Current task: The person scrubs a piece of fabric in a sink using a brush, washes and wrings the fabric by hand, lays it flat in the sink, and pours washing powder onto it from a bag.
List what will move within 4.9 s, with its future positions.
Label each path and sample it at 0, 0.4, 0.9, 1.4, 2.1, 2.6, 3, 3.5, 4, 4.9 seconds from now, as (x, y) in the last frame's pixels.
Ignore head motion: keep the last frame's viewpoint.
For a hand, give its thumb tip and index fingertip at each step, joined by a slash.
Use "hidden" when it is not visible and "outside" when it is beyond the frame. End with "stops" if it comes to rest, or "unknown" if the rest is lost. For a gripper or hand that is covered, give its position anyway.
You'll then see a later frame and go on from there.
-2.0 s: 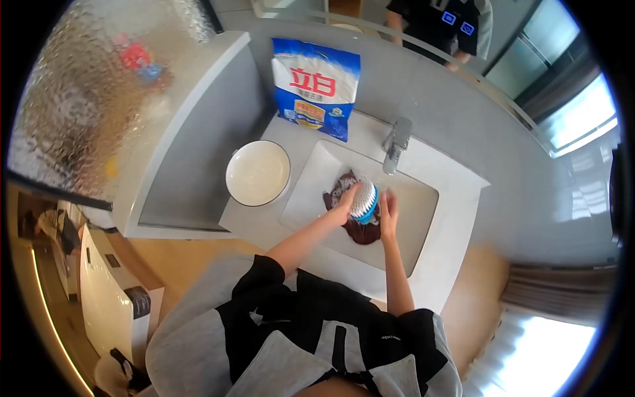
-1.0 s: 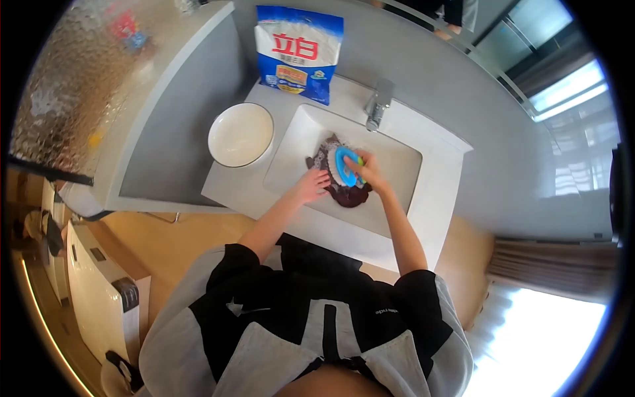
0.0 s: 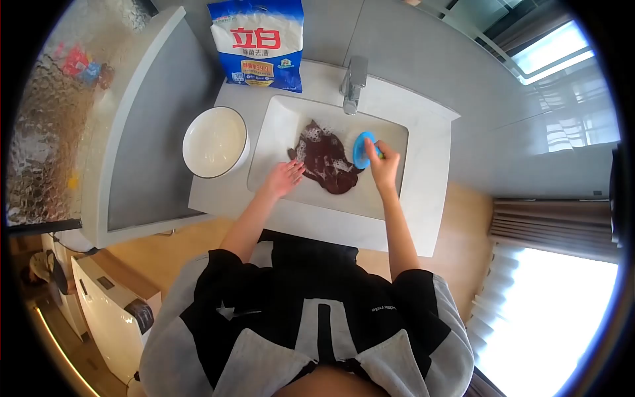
blue and green scrub brush: (364, 150) (373, 163) (434, 142) stops
dark maroon cloth: (324, 159) (331, 155) (339, 147) (340, 143) (338, 132) (346, 117) (340, 125) (341, 121) (352, 122) (341, 128)
left hand: (286, 161)/(296, 159) (289, 165)/(294, 168) (307, 148)/(308, 150) (319, 141)/(309, 132) (326, 145)/(326, 140) (325, 129)/(317, 131) (322, 142)/(323, 138) (325, 143)/(325, 141) (325, 126)/(331, 137) (331, 137)/(339, 142)
right hand: (364, 141)/(367, 151) (382, 149)/(381, 163) (435, 131)/(440, 136) (400, 134)/(402, 125) (333, 150)/(338, 142) (349, 132)/(358, 129) (338, 144)/(342, 139) (342, 143)/(349, 134) (356, 136)/(354, 139) (332, 136)/(334, 142)

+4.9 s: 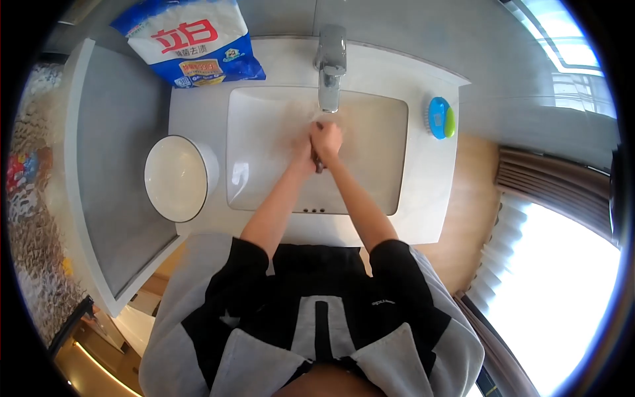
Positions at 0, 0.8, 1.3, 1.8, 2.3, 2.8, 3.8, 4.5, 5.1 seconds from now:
dark maroon cloth: (316, 158) (320, 162) (319, 160) (331, 138) (316, 152) (316, 128) (324, 132) (320, 153) (328, 142)
left hand: (312, 128)/(323, 132) (312, 127)/(321, 130) (323, 126)/(333, 132) (308, 156)/(311, 165) (314, 123)/(316, 125) (309, 117)/(319, 123) (324, 124)/(331, 130) (321, 123)/(329, 132) (320, 113)/(334, 119)
right hand: (313, 124)/(317, 129) (313, 127)/(316, 132) (317, 126)/(321, 129) (365, 106)/(357, 111) (325, 127)/(315, 132) (308, 126)/(311, 137) (318, 130)/(321, 133) (322, 117)/(325, 122) (341, 105)/(342, 110)

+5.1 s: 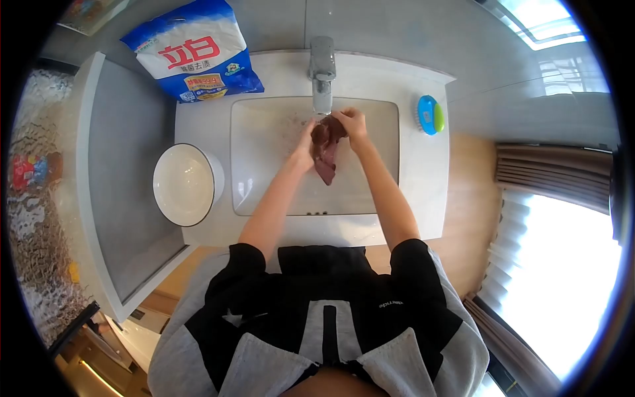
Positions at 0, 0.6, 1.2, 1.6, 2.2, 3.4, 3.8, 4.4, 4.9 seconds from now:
dark maroon cloth: (325, 146) (323, 141) (302, 136) (315, 154) (317, 164) (314, 145) (319, 169) (322, 162) (311, 133)
left hand: (316, 119)/(330, 124) (326, 154)/(322, 151) (304, 128)/(316, 134) (317, 132)/(324, 142) (323, 128)/(330, 135) (297, 123)/(310, 136) (306, 127)/(320, 133) (320, 139)/(329, 144) (314, 125)/(323, 134)
right hand: (335, 111)/(337, 116) (332, 119)/(331, 126) (305, 132)/(311, 138) (316, 118)/(322, 128) (317, 123)/(321, 133) (326, 124)/(329, 131) (309, 130)/(311, 135) (318, 129)/(321, 134) (303, 135)/(306, 140)

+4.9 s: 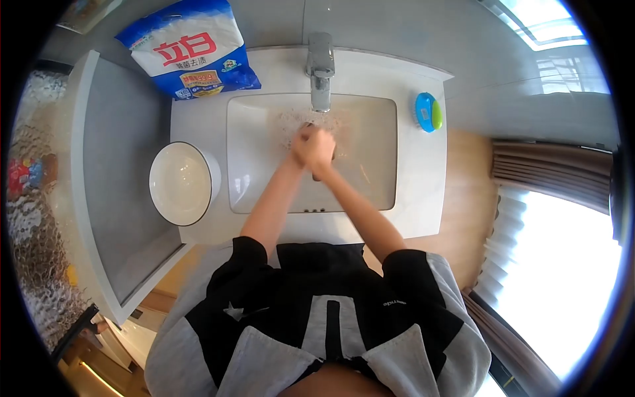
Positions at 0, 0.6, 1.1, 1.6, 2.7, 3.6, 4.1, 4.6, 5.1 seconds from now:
dark maroon cloth: (309, 130) (312, 152) (315, 126) (320, 145) (326, 135) (318, 132) (320, 153) (326, 139) (316, 152)
left hand: (311, 122)/(321, 131) (303, 122)/(318, 128) (314, 122)/(322, 127) (316, 121)/(330, 124) (308, 130)/(310, 143) (312, 127)/(319, 132) (319, 128)/(327, 133) (305, 169)/(301, 156) (289, 124)/(298, 132)
right hand: (300, 133)/(303, 138) (312, 117)/(314, 123) (306, 128)/(312, 131) (326, 110)/(331, 114) (358, 105)/(352, 117) (307, 136)/(312, 139) (322, 118)/(325, 125) (367, 102)/(375, 106) (335, 132)/(325, 146)

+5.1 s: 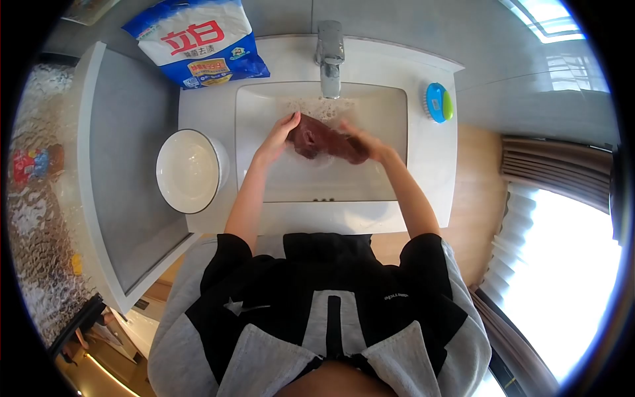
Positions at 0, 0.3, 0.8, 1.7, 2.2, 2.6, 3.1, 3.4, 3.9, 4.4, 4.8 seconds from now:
dark maroon cloth: (325, 140) (319, 133) (317, 134) (320, 148) (320, 146) (324, 136) (329, 131) (319, 137) (315, 125) (321, 148) (321, 141)
left hand: (298, 111)/(308, 120) (298, 105)/(299, 112) (315, 114)/(323, 121) (323, 124)/(332, 129) (323, 120)/(330, 128) (318, 132)/(331, 119) (312, 143)/(310, 147) (296, 117)/(308, 124) (309, 111)/(316, 122) (321, 120)/(326, 130) (325, 116)/(332, 123)
right hand: (345, 121)/(334, 136) (341, 109)/(335, 115) (322, 107)/(321, 117) (321, 109)/(322, 118) (332, 108)/(332, 114) (335, 121)/(327, 128) (354, 98)/(343, 99) (338, 108)/(335, 120) (301, 129)/(308, 133) (322, 114)/(325, 119) (330, 110)/(329, 119)

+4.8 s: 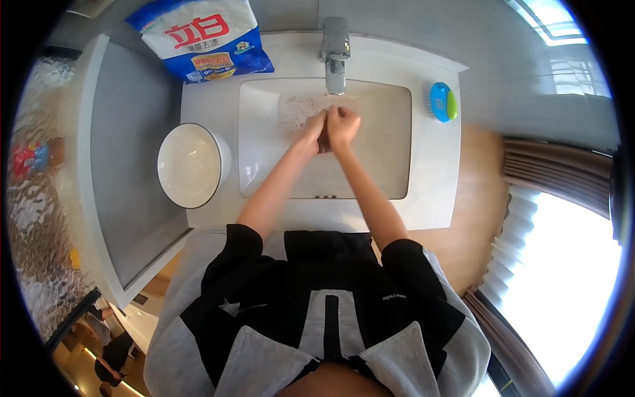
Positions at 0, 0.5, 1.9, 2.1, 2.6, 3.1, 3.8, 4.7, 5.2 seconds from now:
dark maroon cloth: (324, 138) (335, 150) (342, 129) (329, 139) (321, 157) (336, 143) (333, 146) (327, 139) (345, 148)
left hand: (329, 112)/(336, 120) (323, 142)/(329, 128) (311, 112)/(320, 124) (329, 110)/(332, 128) (318, 108)/(329, 116) (337, 130)/(345, 138) (319, 132)/(321, 132) (310, 119)/(318, 123) (327, 119)/(338, 122)
right hand: (334, 106)/(333, 115) (328, 143)/(327, 132) (309, 110)/(314, 117) (327, 94)/(330, 104) (317, 116)/(319, 129) (362, 95)/(356, 110) (335, 137)/(346, 116) (337, 119)/(342, 121) (302, 135)/(306, 136)

